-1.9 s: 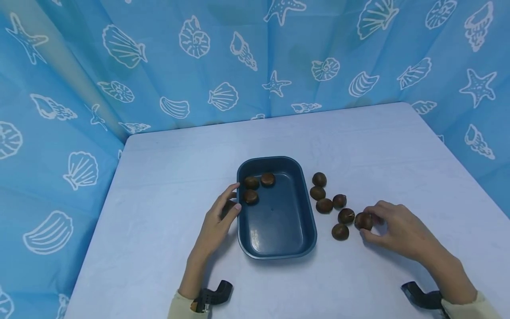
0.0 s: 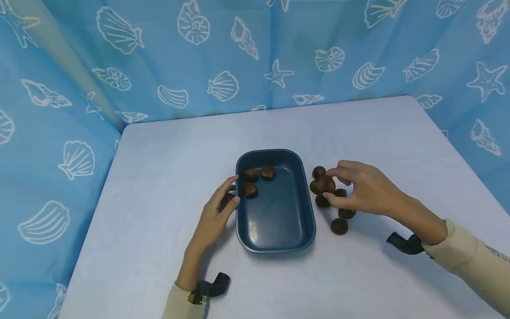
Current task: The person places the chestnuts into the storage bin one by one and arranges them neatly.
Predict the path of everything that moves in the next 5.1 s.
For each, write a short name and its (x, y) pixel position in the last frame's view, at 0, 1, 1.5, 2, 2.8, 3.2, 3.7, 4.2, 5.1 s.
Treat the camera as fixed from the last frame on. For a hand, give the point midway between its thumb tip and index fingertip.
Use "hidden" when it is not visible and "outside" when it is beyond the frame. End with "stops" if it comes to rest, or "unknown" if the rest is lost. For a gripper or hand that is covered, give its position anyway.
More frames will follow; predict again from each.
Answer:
brown chestnut: (326, 184) (300, 178) (289, 185) (276, 181) (268, 183) stops
right hand: (329, 189) (302, 181) (293, 187) (278, 183) (271, 185) (271, 187) (262, 182) (272, 182) (333, 198)

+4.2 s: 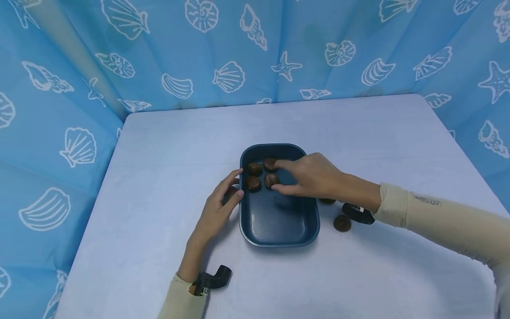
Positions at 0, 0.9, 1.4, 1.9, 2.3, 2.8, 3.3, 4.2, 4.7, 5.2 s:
brown chestnut: (342, 223) (342, 223) (342, 223) (343, 223) (343, 224) (339, 214) (336, 200) (312, 193) (294, 190) (276, 188)
right hand: (277, 177) (339, 196) (345, 219) (346, 223) (345, 225) (343, 216) (338, 204) (316, 198) (294, 193) (279, 190)

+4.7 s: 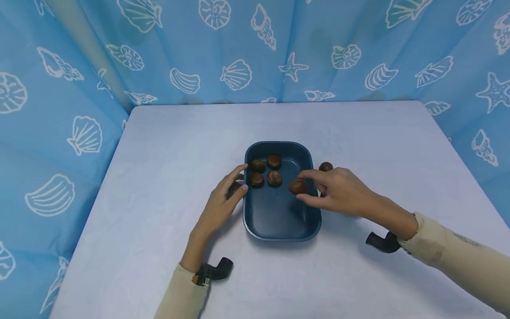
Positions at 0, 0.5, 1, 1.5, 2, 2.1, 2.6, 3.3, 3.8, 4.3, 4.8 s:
brown chestnut: (298, 187) (280, 185) (264, 187) (258, 189) (256, 191) (256, 192) (258, 198) stops
right hand: (299, 190) (284, 187) (267, 188) (262, 190) (259, 193) (260, 193) (264, 190) (301, 189) (330, 193) (353, 198) (358, 205)

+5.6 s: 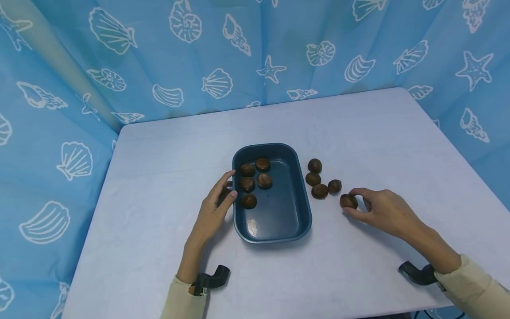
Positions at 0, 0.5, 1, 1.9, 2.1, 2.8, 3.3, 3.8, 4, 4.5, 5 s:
brown chestnut: (348, 201) (340, 195) (326, 189) (309, 185) (306, 185) (298, 186) (293, 186) (287, 188) (285, 188) (278, 190) (271, 190)
right hand: (349, 202) (341, 195) (330, 191) (311, 188) (309, 188) (300, 190) (295, 191) (290, 191) (288, 191) (281, 193) (274, 193)

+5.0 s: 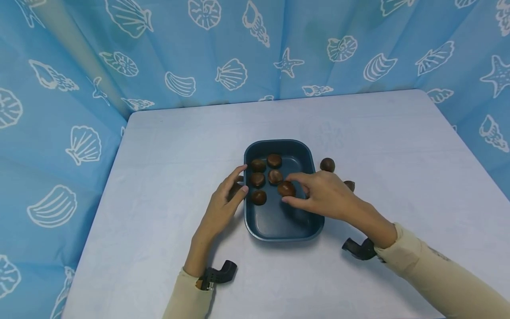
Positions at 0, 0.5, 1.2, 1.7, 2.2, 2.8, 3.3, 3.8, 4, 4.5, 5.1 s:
brown chestnut: (286, 189) (281, 191) (277, 193) stops
right hand: (288, 191) (283, 192) (280, 193) (281, 185) (307, 174) (338, 180) (349, 184) stops

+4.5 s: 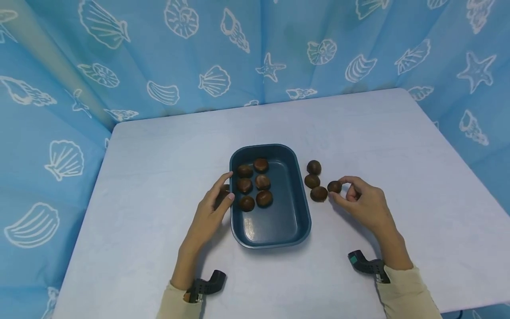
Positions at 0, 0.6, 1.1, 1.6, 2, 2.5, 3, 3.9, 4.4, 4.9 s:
brown chestnut: (335, 187) (333, 183) (323, 184) (306, 182) (284, 192) (273, 193) (258, 202) (249, 218) (246, 219) (252, 235)
right hand: (337, 189) (335, 187) (326, 188) (310, 185) (288, 194) (277, 195) (264, 203) (253, 216) (249, 217) (255, 208)

